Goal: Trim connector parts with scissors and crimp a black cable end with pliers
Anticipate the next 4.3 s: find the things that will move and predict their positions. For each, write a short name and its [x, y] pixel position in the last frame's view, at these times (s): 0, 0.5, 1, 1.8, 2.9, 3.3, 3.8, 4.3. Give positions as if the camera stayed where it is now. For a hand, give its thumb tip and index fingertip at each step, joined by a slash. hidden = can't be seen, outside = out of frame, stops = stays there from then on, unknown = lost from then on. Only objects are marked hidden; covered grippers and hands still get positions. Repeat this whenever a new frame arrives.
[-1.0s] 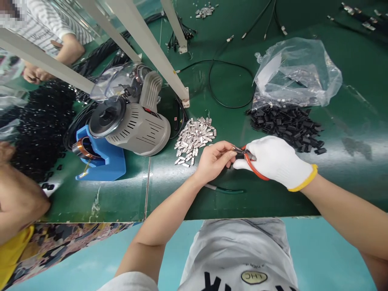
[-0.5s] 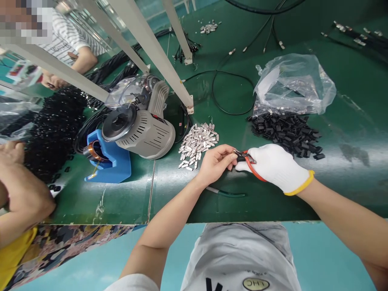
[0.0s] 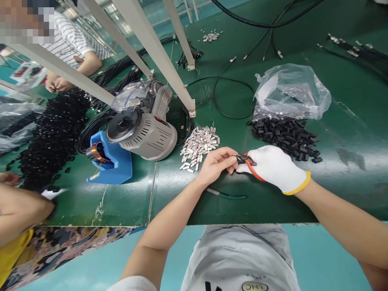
orange-handled scissors: [248, 162] [246, 168] [249, 163] [247, 164] [262, 148] [249, 157] stops
small metal connector with black casing: [238, 158] [236, 169] [237, 159] [234, 151] [227, 145] [231, 147] [234, 148] [234, 149]
left hand: [238, 158]/[237, 159] [233, 167]/[230, 173] [237, 161]/[236, 162] [234, 156]/[236, 155] [227, 146]/[223, 144] [229, 149]/[228, 146] [232, 150]/[231, 146] [234, 151]/[231, 147]
right hand: [239, 167]/[257, 166] [241, 168]/[254, 170] [239, 169]/[257, 169] [232, 172]/[242, 176] [251, 152]/[243, 159] [240, 164]/[253, 161] [243, 161]/[255, 156] [243, 160]/[254, 154]

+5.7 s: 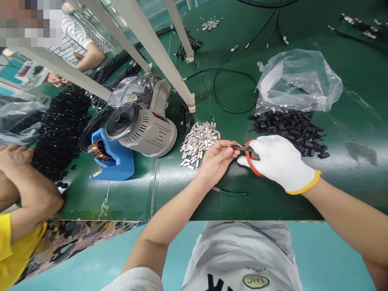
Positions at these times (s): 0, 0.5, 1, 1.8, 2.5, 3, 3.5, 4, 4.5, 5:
left hand: [235, 149]/[232, 146] [237, 150]/[232, 147] [239, 152]/[235, 150] [237, 151]/[232, 148] [238, 150]/[233, 148] [237, 148]/[229, 146] [242, 153]/[234, 150] [241, 153]/[234, 151] [239, 152]/[234, 150] [241, 156]/[237, 155]
right hand: [242, 160]/[254, 153] [240, 163]/[253, 154] [239, 164]/[252, 154] [240, 164]/[256, 158] [239, 163]/[255, 155] [241, 160]/[256, 151] [239, 164]/[254, 156] [237, 164]/[257, 161] [240, 162]/[257, 157] [243, 165]/[259, 161]

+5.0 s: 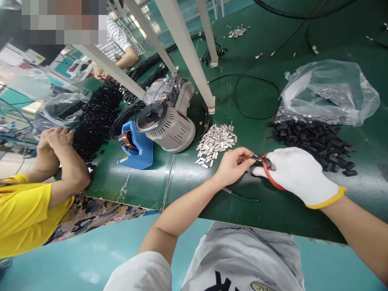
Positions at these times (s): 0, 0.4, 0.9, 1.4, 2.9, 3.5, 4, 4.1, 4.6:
left hand: [259, 161]/[254, 159] [259, 160]/[253, 159] [254, 157]/[252, 156] [257, 160]/[253, 160] [252, 157]/[254, 158] [252, 157]/[252, 159] [252, 155]/[248, 161] [253, 157]/[247, 162] [253, 160]/[247, 163]
right hand: [259, 170]/[275, 169] [259, 168]/[276, 169] [255, 166]/[275, 169] [255, 169]/[277, 172] [268, 161]/[278, 166] [265, 163]/[277, 168] [260, 166]/[276, 169] stops

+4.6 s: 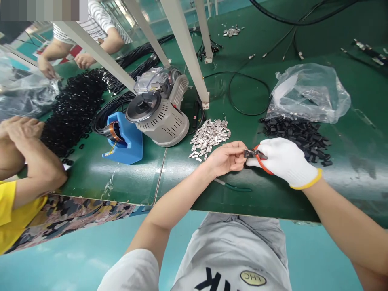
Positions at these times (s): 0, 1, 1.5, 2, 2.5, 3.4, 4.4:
orange-handled scissors: [258, 156] [259, 154] [254, 160] [262, 154] [272, 148] [264, 153] [274, 147]
small metal connector with black casing: [247, 153] [250, 151] [246, 159] [248, 153] [253, 152] [250, 150] [256, 150]
left hand: [247, 150]/[241, 153] [254, 151]/[246, 154] [257, 156]/[244, 157] [253, 155]/[246, 158] [252, 156]/[250, 157] [250, 153]/[247, 154] [245, 157]/[254, 154]
right hand: [252, 159]/[267, 161] [254, 154]/[254, 151] [259, 159]/[254, 159] unknown

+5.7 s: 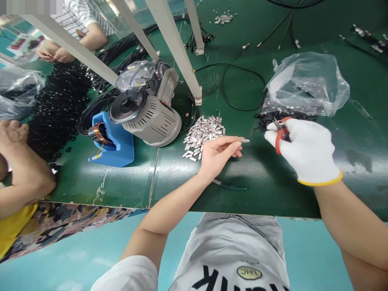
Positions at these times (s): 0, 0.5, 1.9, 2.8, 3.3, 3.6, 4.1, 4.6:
orange-handled scissors: [281, 132] [269, 146] [263, 149] [268, 145] stops
small metal connector with black casing: [245, 141] [247, 146] [246, 148] [238, 143] [238, 140] stops
left hand: [243, 144]/[244, 141] [248, 149]/[243, 147] [247, 151]/[244, 149] [237, 141]/[233, 145] [238, 142]/[232, 141] [240, 143]/[238, 137] stops
right hand: [272, 136]/[276, 134] [252, 150]/[254, 146] [251, 154]/[250, 146] [253, 148]/[254, 143] stops

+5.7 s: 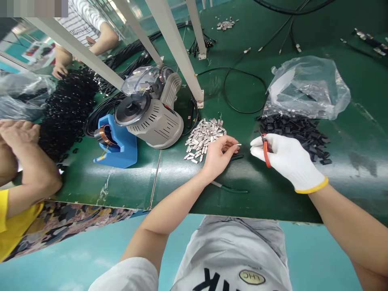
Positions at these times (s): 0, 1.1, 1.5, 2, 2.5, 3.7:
orange-handled scissors: [266, 149] [256, 153] [262, 158] [267, 154] [270, 152] [253, 157]
small metal connector with black casing: hidden hidden hidden hidden [301, 86] [239, 151]
left hand: [239, 147]/[237, 144] [214, 131]/[219, 130] [282, 86]/[286, 91] [290, 105]/[292, 102] [299, 93]/[302, 90] [239, 148]/[236, 147]
right hand: [254, 151]/[254, 146] [249, 155]/[257, 157] [246, 170]/[255, 157] [254, 169]/[265, 157] [258, 164]/[266, 153] [246, 165]/[260, 159]

